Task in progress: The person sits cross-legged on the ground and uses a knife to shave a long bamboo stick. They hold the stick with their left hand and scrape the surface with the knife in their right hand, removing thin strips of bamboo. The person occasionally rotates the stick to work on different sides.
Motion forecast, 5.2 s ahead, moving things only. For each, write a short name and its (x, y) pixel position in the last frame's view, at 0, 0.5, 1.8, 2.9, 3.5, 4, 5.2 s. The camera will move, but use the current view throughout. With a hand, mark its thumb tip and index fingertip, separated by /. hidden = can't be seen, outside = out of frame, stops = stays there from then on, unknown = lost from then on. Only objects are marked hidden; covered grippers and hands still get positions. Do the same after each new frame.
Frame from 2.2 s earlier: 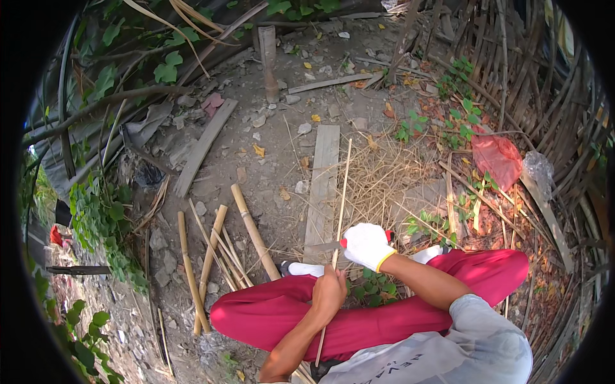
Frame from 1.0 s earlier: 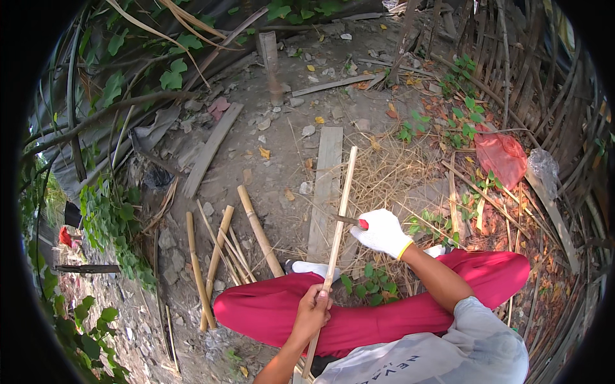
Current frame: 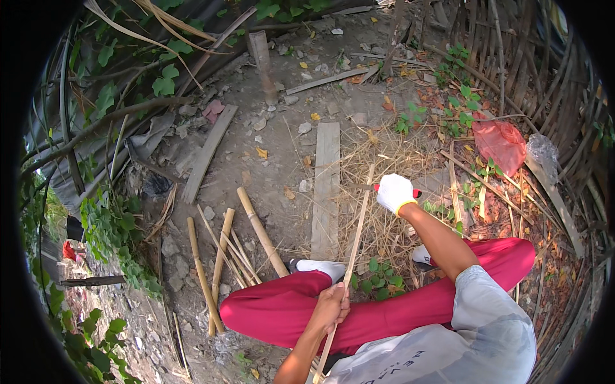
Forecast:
long thin bamboo strip: (350, 267) (333, 261) (346, 279) (341, 250) (346, 275) (335, 266) (350, 284)
red-handled knife: (379, 188) (397, 177) (397, 168) (351, 238) (411, 172) (373, 218) (377, 189)
left hand: (342, 282)/(346, 295) (328, 305)/(334, 304) (333, 320)/(332, 315) (337, 269)/(344, 279) (332, 316)/(339, 325) (331, 293)/(341, 291) (345, 315)/(342, 316)
right hand: (381, 191)/(385, 190) (390, 186)/(398, 184) (399, 174)/(402, 175) (355, 241)/(360, 240) (415, 178)/(418, 176) (371, 223)/(378, 224) (381, 191)/(384, 192)

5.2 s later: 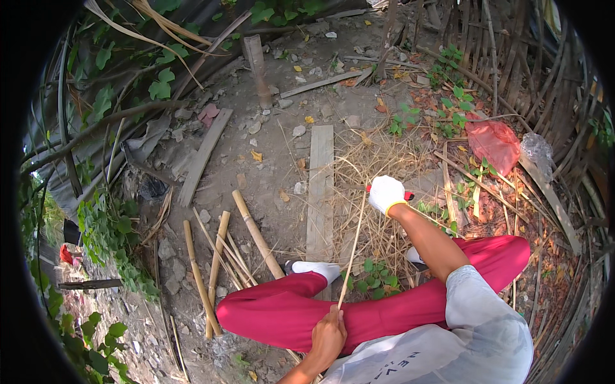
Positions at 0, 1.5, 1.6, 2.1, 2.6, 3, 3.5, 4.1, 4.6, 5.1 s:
long thin bamboo strip: (346, 282) (335, 257) (331, 257) (349, 277) (317, 264) (332, 248) (343, 264) (320, 267) (335, 245) (346, 268)
red-handled knife: (371, 188) (344, 247) (340, 248) (379, 177) (370, 202) (341, 245) (359, 216) (397, 186) (346, 243) (359, 212)
left hand: (341, 313)/(339, 314) (331, 281)/(340, 291) (328, 281)/(338, 292) (334, 306)/(342, 319) (319, 294)/(329, 298) (333, 277)/(343, 285) (342, 292)/(343, 301) (317, 307)/(320, 311) (335, 275)/(336, 279) (345, 298)/(343, 306)
right hand: (375, 190)/(378, 191) (349, 251)/(355, 250) (345, 250)/(350, 248) (381, 179)/(385, 180) (366, 214)/(374, 212) (345, 250)/(351, 249) (363, 221)/(367, 220) (397, 194)/(402, 191) (351, 249)/(355, 245) (364, 218)/(368, 215)

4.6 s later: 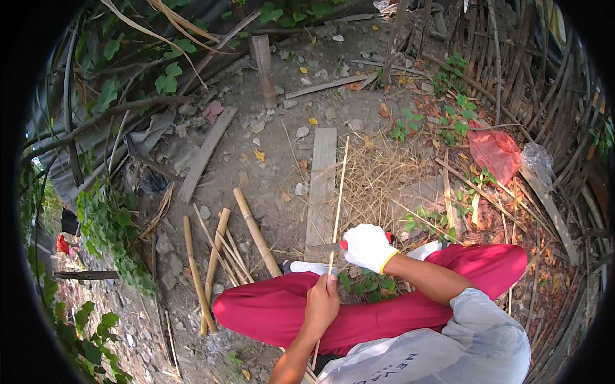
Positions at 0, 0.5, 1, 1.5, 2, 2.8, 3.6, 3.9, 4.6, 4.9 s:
long thin bamboo strip: (333, 247) (344, 270) (333, 289) (320, 277) (330, 255) (322, 250) (337, 279) (313, 262) (344, 258) (340, 266)
red-handled knife: (345, 245) (358, 215) (359, 188) (353, 214) (345, 246) (330, 240) (395, 179) (366, 207) (356, 219) (354, 205)
left hand: (333, 276)/(334, 280) (342, 300)/(340, 308) (329, 320)/(327, 324) (315, 320)/(317, 321) (330, 284)/(331, 287) (327, 277)/(326, 280) (326, 331)/(321, 323) (313, 302)/(310, 295) (338, 286)/(342, 287) (336, 296)/(338, 300)
right hand: (349, 251)/(353, 247) (363, 221)/(367, 219) (364, 191)/(367, 191) (398, 223)/(401, 221) (342, 254)/(353, 250) (336, 243)/(341, 241) (396, 185)/(399, 185) (359, 217)/(371, 218) (359, 224)/(364, 221) (359, 209)/(363, 210)

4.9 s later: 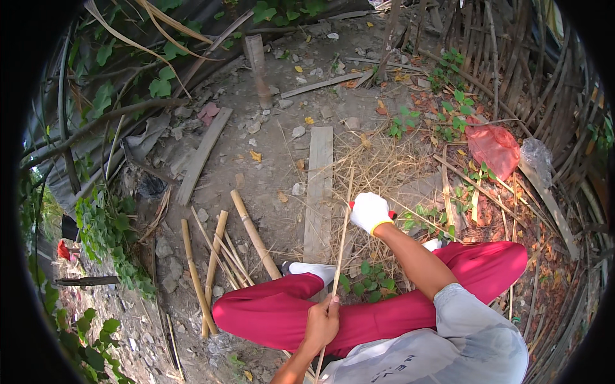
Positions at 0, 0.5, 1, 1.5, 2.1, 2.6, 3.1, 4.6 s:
long thin bamboo strip: (339, 267) (331, 285) (335, 273) (329, 258) (324, 266) (333, 264) (338, 282) (335, 251)
red-handled knife: (353, 204) (357, 187) (393, 209) (380, 209) (346, 247) (342, 248) (348, 222) (344, 249)
left hand: (336, 297)/(338, 301) (327, 315)/(330, 314) (322, 325)/(336, 317) (322, 314)/(336, 306) (338, 304)/(332, 311) (342, 305)/(335, 308) (345, 322)/(336, 325) (329, 279)/(337, 288)
right hand: (357, 208)/(362, 209) (362, 189)/(365, 189) (385, 222)/(388, 226) (368, 220)/(386, 219) (339, 254)/(353, 251) (347, 250)/(354, 249) (351, 223)/(357, 222) (349, 251)/(356, 251)

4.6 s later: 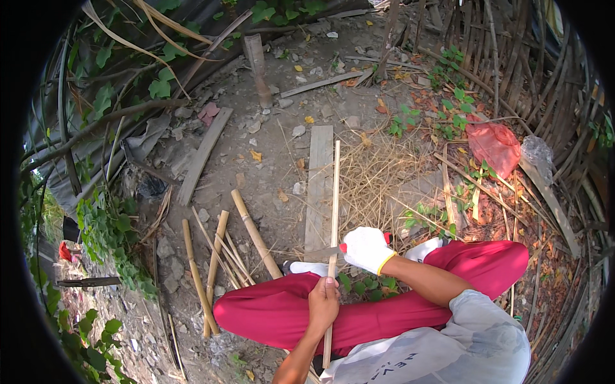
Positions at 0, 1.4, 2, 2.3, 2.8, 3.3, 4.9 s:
long thin bamboo strip: (334, 250) (324, 267) (329, 241) (327, 238) (327, 247) (339, 265) (333, 251)
red-handled knife: (344, 248) (399, 172) (346, 237) (341, 239) (335, 242) (357, 194) (343, 240)
left hand: (329, 278)/(337, 287) (309, 316)/(312, 322) (324, 276)/(331, 279) (321, 267)/(333, 276) (328, 271)/(332, 281) (338, 290)/(338, 300) (335, 280)/(332, 284)
right hand: (349, 250)/(356, 250) (403, 170)/(405, 171) (341, 243)/(352, 242) (339, 244)/(348, 244) (340, 245)/(347, 242) (362, 195)/(366, 194) (348, 241)/(354, 239)

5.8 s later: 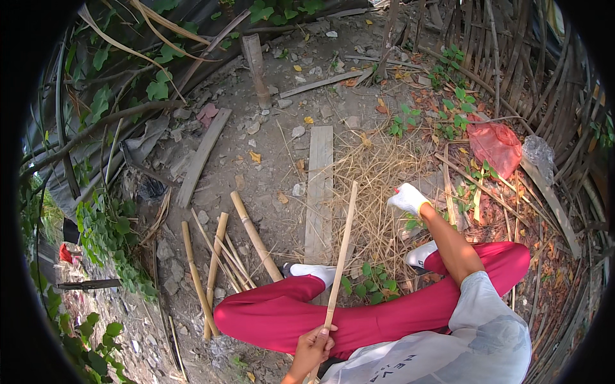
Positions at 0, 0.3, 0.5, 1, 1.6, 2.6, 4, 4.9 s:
long thin bamboo strip: (336, 281) (338, 264) (338, 263) (344, 255) (326, 256) (336, 259) (345, 280) (336, 263)
red-handled knife: (397, 191) (392, 198) (371, 220) (348, 251) (332, 249) (348, 253) (364, 210) (377, 215)
left hand: (326, 329)/(335, 330) (327, 315)/(340, 316) (329, 307)/(342, 311) (340, 280)/(343, 299) (330, 281)/(331, 295) (337, 290)/(334, 301) (344, 305)/(339, 314) (336, 291)/(336, 300)
right hand: (393, 200)/(401, 200) (377, 209)/(395, 212) (360, 229)/(375, 228) (352, 257)/(360, 255) (337, 251)/(343, 248) (352, 259)/(360, 257) (366, 212)/(370, 211) (378, 223)/(384, 221)

